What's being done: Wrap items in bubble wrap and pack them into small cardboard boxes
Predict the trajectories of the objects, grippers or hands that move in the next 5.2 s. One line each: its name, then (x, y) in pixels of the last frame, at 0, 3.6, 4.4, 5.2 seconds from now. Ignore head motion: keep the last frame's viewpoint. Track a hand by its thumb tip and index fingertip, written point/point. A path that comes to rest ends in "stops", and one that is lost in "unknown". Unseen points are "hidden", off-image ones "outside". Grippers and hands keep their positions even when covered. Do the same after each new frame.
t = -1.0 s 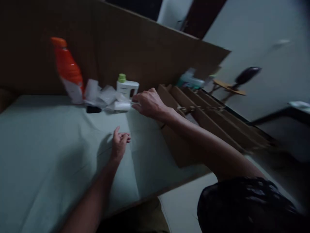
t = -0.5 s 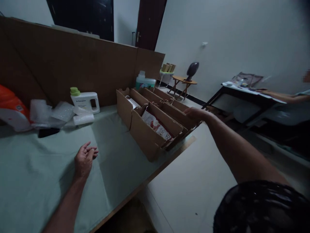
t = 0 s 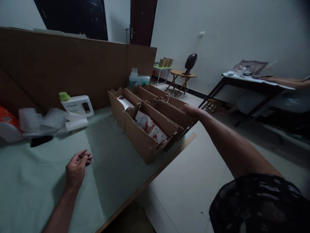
bubble wrap sheet: hidden (61, 170) (63, 166) (68, 173)
left hand: (89, 154)/(87, 150) (42, 169)/(45, 159) (44, 169)/(52, 159) (47, 172)/(55, 168)
right hand: (178, 111)/(179, 112) (49, 98)/(51, 97) (55, 148)/(64, 142) (56, 150)/(61, 147)

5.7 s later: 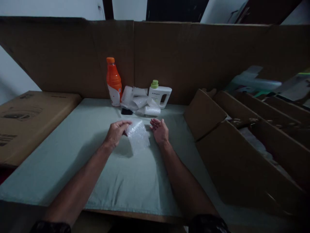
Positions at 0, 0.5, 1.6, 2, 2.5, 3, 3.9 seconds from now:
small cardboard box with snack packets: (249, 162) (249, 162) (249, 162) (249, 162) (242, 164) (216, 189) (133, 122)
bubble wrap sheet: (137, 135) (129, 118) (129, 118) (129, 118) (129, 118) (129, 118) hidden
left hand: (130, 124)/(131, 123) (132, 136)/(129, 125) (142, 215)/(151, 197) outside/(152, 226) (134, 229)/(140, 215) (139, 192)/(135, 164) (117, 136)/(113, 126)
right hand: (162, 118)/(154, 120) (163, 118)/(156, 120) (170, 210)/(169, 190) outside/(226, 223) (262, 184)/(249, 179) outside (149, 139)/(150, 128)

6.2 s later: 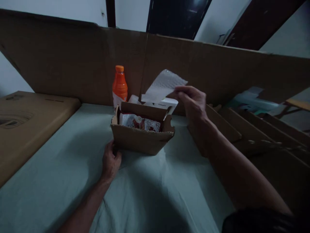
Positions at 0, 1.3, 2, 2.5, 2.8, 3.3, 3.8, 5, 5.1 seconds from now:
bubble wrap sheet: (164, 86) (193, 176) (188, 177) (151, 211) (153, 221) (155, 211) (152, 203) (145, 210) (144, 210)
left hand: (118, 150)/(115, 139) (129, 144)/(125, 132) (157, 216)/(164, 202) outside outside outside (137, 232)/(140, 206) outside/(140, 226) (135, 232)/(137, 214)
right hand: (178, 93)/(175, 88) (158, 146)/(158, 133) (186, 208)/(176, 203) outside (164, 185)/(164, 165) (176, 223)/(165, 208) outside outside/(154, 232) outside/(157, 224)

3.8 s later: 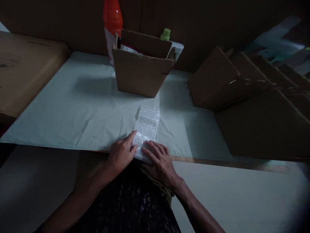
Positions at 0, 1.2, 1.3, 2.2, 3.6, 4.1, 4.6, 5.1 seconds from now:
small cardboard box with snack packets: (142, 67) (142, 67) (142, 67) (142, 67) (143, 93) (137, 102) (138, 101) (138, 106)
bubble wrap sheet: (146, 132) (140, 134) (140, 134) (138, 138) (206, 108) (134, 108) (135, 107) (133, 105)
left hand: (134, 144)/(136, 131) (132, 145)/(135, 138) (132, 141)/(133, 133) (131, 137)/(131, 124) (123, 105)/(133, 106) (122, 120)/(133, 118) (120, 123)/(127, 109) (117, 122)/(108, 110)
right hand: (143, 161)/(142, 149) (148, 147)/(145, 141) (150, 145)/(148, 137) (140, 138)/(143, 133) (220, 106)/(223, 101) (139, 102)/(136, 100) (145, 99)/(144, 92) (157, 131)/(161, 118)

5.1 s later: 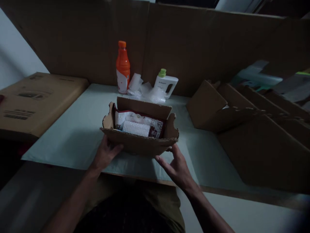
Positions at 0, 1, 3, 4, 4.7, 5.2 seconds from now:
small cardboard box with snack packets: (140, 129) (93, 110) hidden (68, 71) stops
left hand: (121, 144)/(114, 132) (91, 142)/(74, 128) unknown
right hand: (157, 154)/(161, 141) (121, 117)/(124, 109) (89, 112)/(85, 110) (108, 183)/(104, 168) (114, 214)/(113, 209) (157, 227)/(147, 211)

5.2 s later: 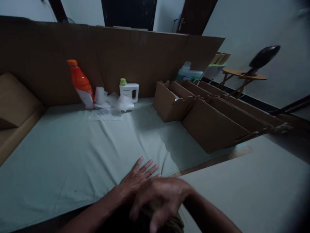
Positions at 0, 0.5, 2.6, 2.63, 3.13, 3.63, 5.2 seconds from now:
small cardboard box with white carton: (171, 100) (170, 101) (128, 143) (129, 142) (113, 124) (109, 123) (106, 120)
bubble wrap sheet: (124, 104) (124, 104) (124, 104) (124, 104) (124, 104) (124, 104) (144, 141)
left hand: (153, 190)/(162, 176) (155, 193)/(158, 174) (131, 197)/(138, 192) (122, 195)/(128, 192) (103, 143)/(97, 134) (99, 139)/(93, 134) (93, 140)/(87, 131)
right hand: outside/(133, 222) (166, 96)/(171, 99) (153, 128)/(147, 130) (154, 130)/(147, 132) (137, 124)/(131, 130) unknown

